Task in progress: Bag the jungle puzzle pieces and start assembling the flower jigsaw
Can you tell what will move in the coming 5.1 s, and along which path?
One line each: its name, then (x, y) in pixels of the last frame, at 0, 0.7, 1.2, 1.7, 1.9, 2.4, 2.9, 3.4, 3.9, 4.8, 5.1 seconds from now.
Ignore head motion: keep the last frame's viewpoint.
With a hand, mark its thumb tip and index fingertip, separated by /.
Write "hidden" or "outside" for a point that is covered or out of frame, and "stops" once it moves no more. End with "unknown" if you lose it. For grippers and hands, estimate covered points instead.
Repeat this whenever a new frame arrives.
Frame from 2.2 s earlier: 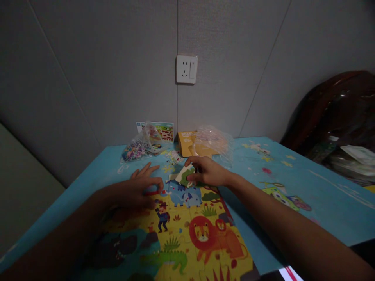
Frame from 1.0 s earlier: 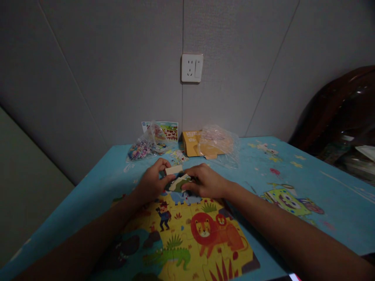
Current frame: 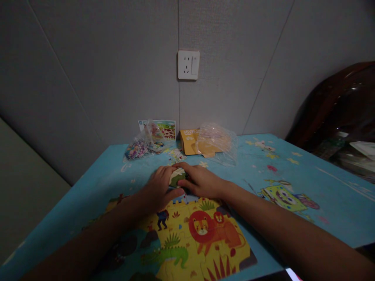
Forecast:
stack of green puzzle pieces: (178, 178) (194, 163) (195, 163) (193, 178) (191, 178) (195, 159) (192, 163) (195, 164) (196, 164) (199, 153) (199, 154)
left hand: (181, 188)/(180, 172) (189, 255)/(209, 225) (185, 197)/(184, 199) (186, 176)/(185, 168) (187, 167)/(185, 166) (195, 170)/(193, 162) (183, 163)/(182, 162) (187, 167)/(187, 167) (197, 183)/(197, 166) (196, 174)/(196, 178) (193, 172)/(194, 176)
right hand: (180, 183)/(174, 168) (198, 167)/(191, 154) (201, 167)/(194, 155) (200, 185)/(195, 179) (199, 183)/(193, 178) (197, 165)/(193, 154) (203, 181)/(200, 168) (199, 172)/(201, 167) (198, 174)/(194, 161) (197, 156)/(198, 149) (196, 158)/(197, 151)

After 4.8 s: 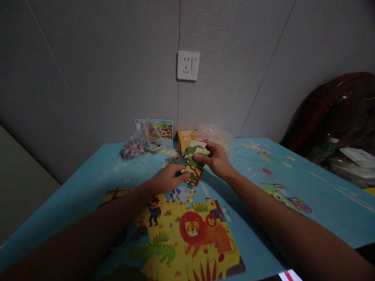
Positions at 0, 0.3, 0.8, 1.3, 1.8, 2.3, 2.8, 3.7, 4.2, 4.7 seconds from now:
stack of green puzzle pieces: (196, 154) (195, 155) (191, 158) (184, 179) (205, 150) (217, 143) (210, 152) (203, 172) hidden hidden
clear plastic bag: (214, 137) (214, 137) (214, 137) (214, 137) (219, 135) (232, 137) (231, 139) (177, 136) (187, 155) (187, 160)
left hand: (192, 175)/(191, 179) (189, 172)/(190, 177) (185, 169)/(186, 172) (180, 182)/(184, 178) (180, 159)/(178, 154) (182, 162)/(182, 153) (182, 165)/(183, 157) (188, 161)/(190, 154) (216, 188)/(217, 194) (188, 188)/(199, 171)
right hand: (193, 157)/(195, 150) (192, 158)/(193, 152) (189, 162)/(191, 155) (181, 188)/(182, 172) (202, 147)/(208, 137) (218, 138)/(220, 136) (211, 151)/(212, 145) (208, 169)/(209, 170) unknown

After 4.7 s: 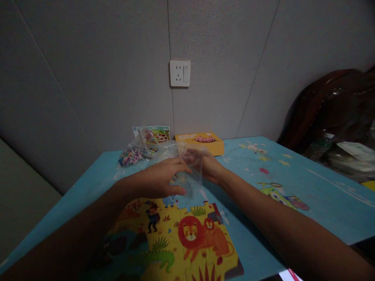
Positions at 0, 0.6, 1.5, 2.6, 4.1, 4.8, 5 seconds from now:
clear plastic bag: (183, 165) (165, 161) stops
jungle animal jigsaw puzzle: (166, 238) (163, 241) (165, 240) (167, 241) (165, 243) (170, 245) (170, 245)
stack of multicoloured puzzle pieces: hidden (159, 189) (161, 181) (165, 188) (153, 201) (155, 198) (154, 198)
left hand: (185, 194)/(195, 176) (153, 207)/(151, 195) (158, 210)/(156, 193) (165, 193)/(161, 186) (140, 214)/(141, 197) (154, 204)/(152, 200) (155, 196)/(152, 199)
right hand: (186, 157)/(187, 156) (159, 219)/(163, 195) (171, 198)/(164, 189) (176, 198)/(172, 196) (170, 210)/(164, 213) (172, 209)/(166, 207) (163, 213)/(162, 214)

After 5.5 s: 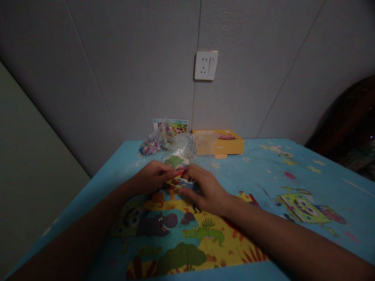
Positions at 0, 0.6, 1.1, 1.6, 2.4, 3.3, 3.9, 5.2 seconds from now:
stack of multicoloured puzzle pieces: (180, 180) (175, 185) (171, 196) (173, 183) (177, 178) (191, 207) (180, 233) (199, 164)
left hand: (178, 173)/(170, 186) (159, 198)/(157, 182) (170, 182)/(161, 184) (176, 164)/(170, 177) (171, 172)/(167, 170) unknown
right hand: (181, 191)/(183, 185) (180, 194)/(176, 189) (176, 203)/(177, 202) (176, 194)/(172, 190) (182, 190)/(180, 164) (189, 222)/(192, 211) (177, 257)/(179, 232) (199, 162)/(203, 155)

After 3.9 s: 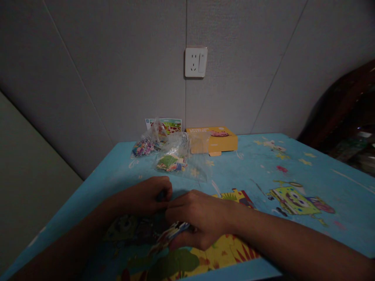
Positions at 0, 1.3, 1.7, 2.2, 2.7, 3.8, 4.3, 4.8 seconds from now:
jungle animal jigsaw puzzle: (197, 248) (197, 248) (197, 248) (198, 219) (216, 220) stops
stack of multicoloured puzzle pieces: (172, 234) (191, 163) (191, 165) (183, 180) (189, 174) (179, 187) stops
hippo section of jungle puzzle: hidden (144, 231) (144, 231) (143, 236) (140, 232) (133, 243) (131, 247) hidden
left hand: (170, 206)/(166, 203) (180, 190)/(177, 181) (182, 236)/(173, 217) (169, 251)/(176, 212) (168, 222)/(166, 206) (139, 240)/(148, 221) (134, 242)/(142, 225) unknown
right hand: (168, 259)/(171, 233) (190, 162)/(194, 154) (189, 165)/(195, 158) (184, 184)/(186, 173) (188, 179)/(186, 169) (181, 197)/(177, 184) stops

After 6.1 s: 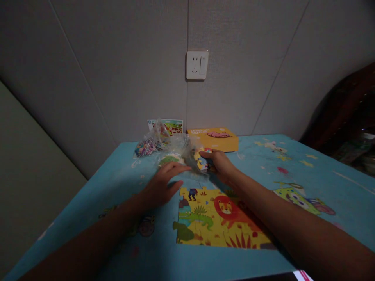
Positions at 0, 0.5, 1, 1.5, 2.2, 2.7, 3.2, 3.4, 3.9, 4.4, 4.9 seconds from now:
stack of green puzzle pieces: (170, 162) (170, 162) (170, 162) (169, 165) (167, 171) (179, 176) (179, 180) (175, 174) (168, 167) (164, 168) (164, 168)
clear plastic bag: (180, 152) (174, 151) (174, 151) (176, 150) (186, 164) (196, 167) (194, 168) (189, 165) (178, 157) stops
jungle animal jigsaw puzzle: (216, 218) (216, 218) (216, 218) (216, 218) (216, 218) (216, 218) (216, 218) (216, 218) (216, 218) (203, 213) (202, 213)
stack of multicoloured puzzle pieces: (202, 159) (198, 160) (200, 163) (195, 177) (187, 163) (188, 163) (190, 163) (184, 162) (178, 156) stops
left hand: (180, 181)/(189, 171) (183, 184)/(192, 166) (184, 188)/(194, 173) (182, 183)/(189, 173) (199, 221)/(224, 192) (181, 183)/(186, 169) (185, 191)/(184, 172) (184, 182)/(179, 167) (175, 167)/(165, 159) (188, 218)/(192, 188) (182, 213)/(179, 188)
right hand: (199, 154)/(198, 154) (195, 157)/(194, 154) (200, 159)/(194, 156) (200, 177)/(199, 169) (187, 164)/(186, 159) unknown

